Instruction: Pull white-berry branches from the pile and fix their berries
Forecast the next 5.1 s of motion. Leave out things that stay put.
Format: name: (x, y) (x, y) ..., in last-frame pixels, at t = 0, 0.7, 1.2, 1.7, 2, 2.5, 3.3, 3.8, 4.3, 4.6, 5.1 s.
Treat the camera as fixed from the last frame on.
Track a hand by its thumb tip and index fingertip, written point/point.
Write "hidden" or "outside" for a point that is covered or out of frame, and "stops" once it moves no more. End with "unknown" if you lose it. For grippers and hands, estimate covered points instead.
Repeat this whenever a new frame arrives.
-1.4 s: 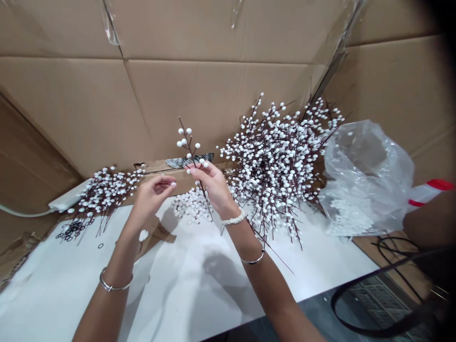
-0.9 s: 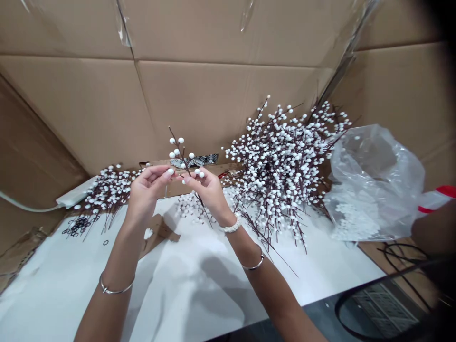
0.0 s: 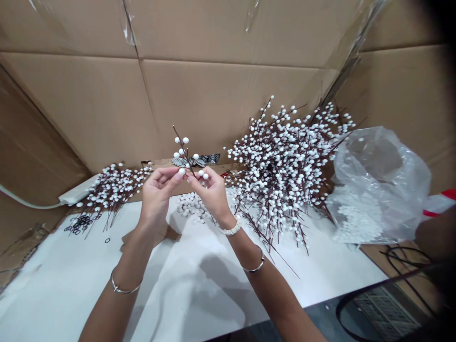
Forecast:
white-berry branch: (192, 171) (192, 171) (192, 171) (192, 171) (196, 170) (210, 167) (224, 175) (226, 176) (217, 180) (199, 186) (196, 190)
white foam berry: (182, 172) (183, 173) (182, 173) (183, 173) (186, 170) (200, 170) hidden hidden hidden hidden hidden
white foam berry: hidden hidden hidden hidden hidden hidden hidden hidden (188, 184) (177, 171) (178, 170)
left hand: (184, 174)/(178, 171) (184, 176)/(178, 173) (185, 177)/(179, 173) (185, 177)/(179, 173) (183, 174)/(177, 161) (207, 200)/(210, 209) (200, 199)/(199, 201) (195, 220)/(198, 222) (192, 185)/(190, 181) (179, 172)/(175, 167) (179, 172)/(175, 166)
right hand: (187, 176)/(197, 183) (187, 176)/(196, 183) (187, 177)/(193, 182) (187, 176)/(193, 181) (191, 173)/(194, 176) (211, 164)/(207, 166) (231, 155)/(231, 156) (234, 153)/(231, 155) (217, 158)/(212, 164) (194, 172)/(191, 176) (190, 177)/(191, 183)

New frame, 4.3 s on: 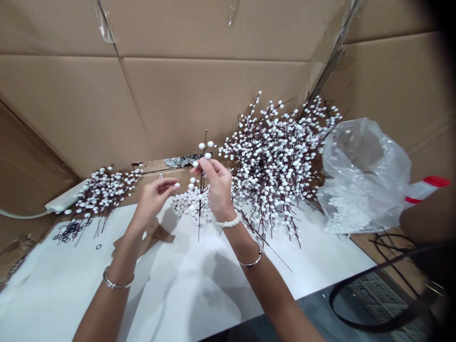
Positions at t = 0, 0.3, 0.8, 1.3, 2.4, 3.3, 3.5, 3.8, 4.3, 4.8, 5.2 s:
white-berry branch: (202, 181) (184, 188) (181, 192) (182, 193) (182, 193) (181, 194) (182, 191) (186, 189) (189, 191) (200, 191) (202, 190)
white foam berry: (177, 185) (162, 173) (162, 172) (163, 173) (166, 174) (166, 176) (166, 172) (172, 166) hidden hidden hidden
left hand: (181, 186)/(179, 182) (164, 174)/(161, 169) (162, 174)/(160, 168) (165, 176)/(162, 169) (167, 178)/(162, 172) (168, 180)/(163, 174) (165, 178)/(161, 167) (186, 193)/(184, 187) (189, 195)/(188, 199) (179, 210)/(180, 212) (178, 216)/(181, 215)
right hand: (202, 158)/(197, 164) (178, 174)/(175, 178) (174, 179)/(176, 185) (174, 179)/(177, 187) (173, 181)/(175, 187) (171, 181)/(173, 186) (172, 178)/(173, 182) (179, 172)/(177, 176) (192, 167)/(188, 166) (197, 166)/(195, 170) (202, 163)/(199, 169)

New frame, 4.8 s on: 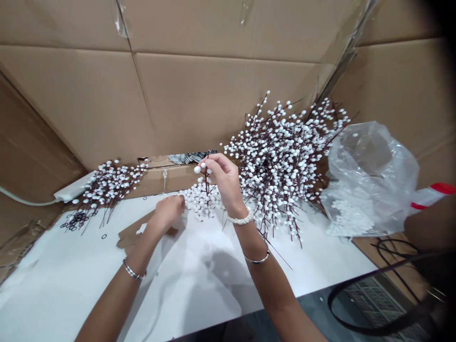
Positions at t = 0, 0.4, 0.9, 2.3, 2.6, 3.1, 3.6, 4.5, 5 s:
white-berry branch: (207, 185) (210, 184) (205, 198) (199, 202) (199, 202) (199, 203) (194, 201) (193, 206) (195, 205)
white foam berry: hidden hidden (183, 178) (178, 171) (178, 173) stops
left hand: (183, 205)/(184, 207) (181, 210)/(185, 210) (184, 177)/(183, 174) (177, 174)/(171, 169) (178, 175)/(172, 171) stops
right hand: (206, 160)/(203, 165) (210, 157)/(207, 163) (199, 163)/(199, 171) (182, 179)/(185, 191) stops

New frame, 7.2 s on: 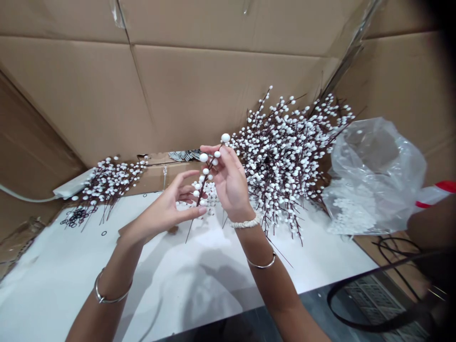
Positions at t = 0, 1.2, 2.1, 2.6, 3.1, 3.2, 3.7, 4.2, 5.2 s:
white-berry branch: (204, 181) (101, 173) hidden hidden hidden hidden hidden hidden hidden
left hand: (204, 207)/(201, 174) (109, 182)/(107, 178) (140, 159)/(129, 136) (130, 193)/(120, 146) (130, 199)/(123, 152) (129, 200)/(123, 153) (139, 203)/(135, 159) (141, 205)/(141, 164) (142, 207)/(148, 170)
right hand: (221, 148)/(215, 152) (220, 155)/(218, 148) (276, 144)/(272, 145) (281, 147)/(273, 144) (285, 131)/(278, 131) (288, 130)/(281, 132) (295, 124)/(288, 123) (270, 137)/(261, 132) (277, 126)/(271, 126)

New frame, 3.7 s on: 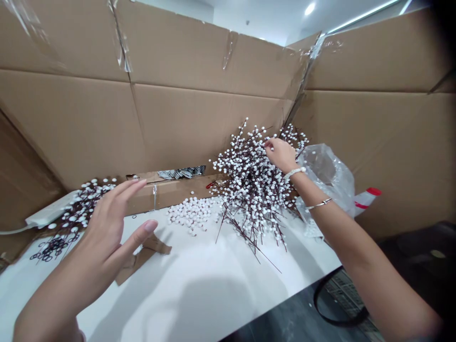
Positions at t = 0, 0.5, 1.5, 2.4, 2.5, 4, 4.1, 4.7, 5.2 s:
white-berry branch: hidden hidden hidden (267, 136) (270, 136) (124, 133) (107, 124) (99, 123) (104, 124)
left hand: (150, 221)/(147, 183) (151, 223)/(151, 186) (151, 225)/(155, 191) (153, 224)/(157, 196) (153, 225)/(157, 197) (130, 190)/(138, 193) (120, 189)/(129, 191) (113, 189)/(122, 190) (115, 190)/(124, 191)
right hand: (268, 148)/(263, 147) (251, 158)/(244, 154) (255, 150)/(251, 149) (257, 150)/(253, 143) (260, 149)/(257, 141) (163, 224)/(154, 209) (161, 241)/(159, 228) (165, 250)/(166, 248) (164, 249)/(165, 247)

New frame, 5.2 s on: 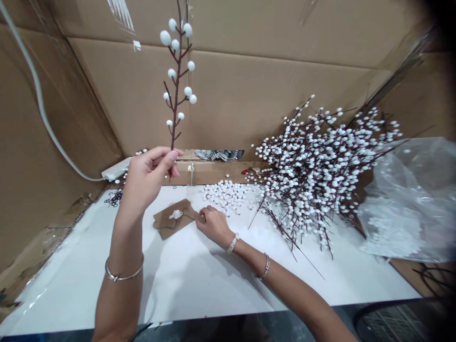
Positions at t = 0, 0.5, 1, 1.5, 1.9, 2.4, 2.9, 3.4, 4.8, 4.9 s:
white-berry branch: (177, 81) (173, 85) (206, 101) (213, 104) (212, 105) (212, 106) (213, 110) (224, 127) stops
small cardboard strip: (194, 215) (201, 183) (220, 152) (220, 153) (220, 154) (220, 154) (240, 147) (255, 141) (252, 143) (258, 143)
left hand: (178, 153)/(182, 157) (176, 152)/(180, 155) (195, 159)/(196, 167) (201, 162)/(200, 172) (199, 161)/(198, 171) (199, 161)/(199, 171) (200, 163)/(199, 168) (206, 167)/(203, 175) stops
right hand: (200, 220)/(200, 218) (204, 190)/(207, 187) (223, 166)/(227, 155) (225, 166)/(229, 155) (225, 167)/(228, 155) (225, 167)/(228, 155) (241, 159)/(245, 150) (253, 155)/(259, 146) (252, 156)/(257, 148) (256, 154)/(262, 147)

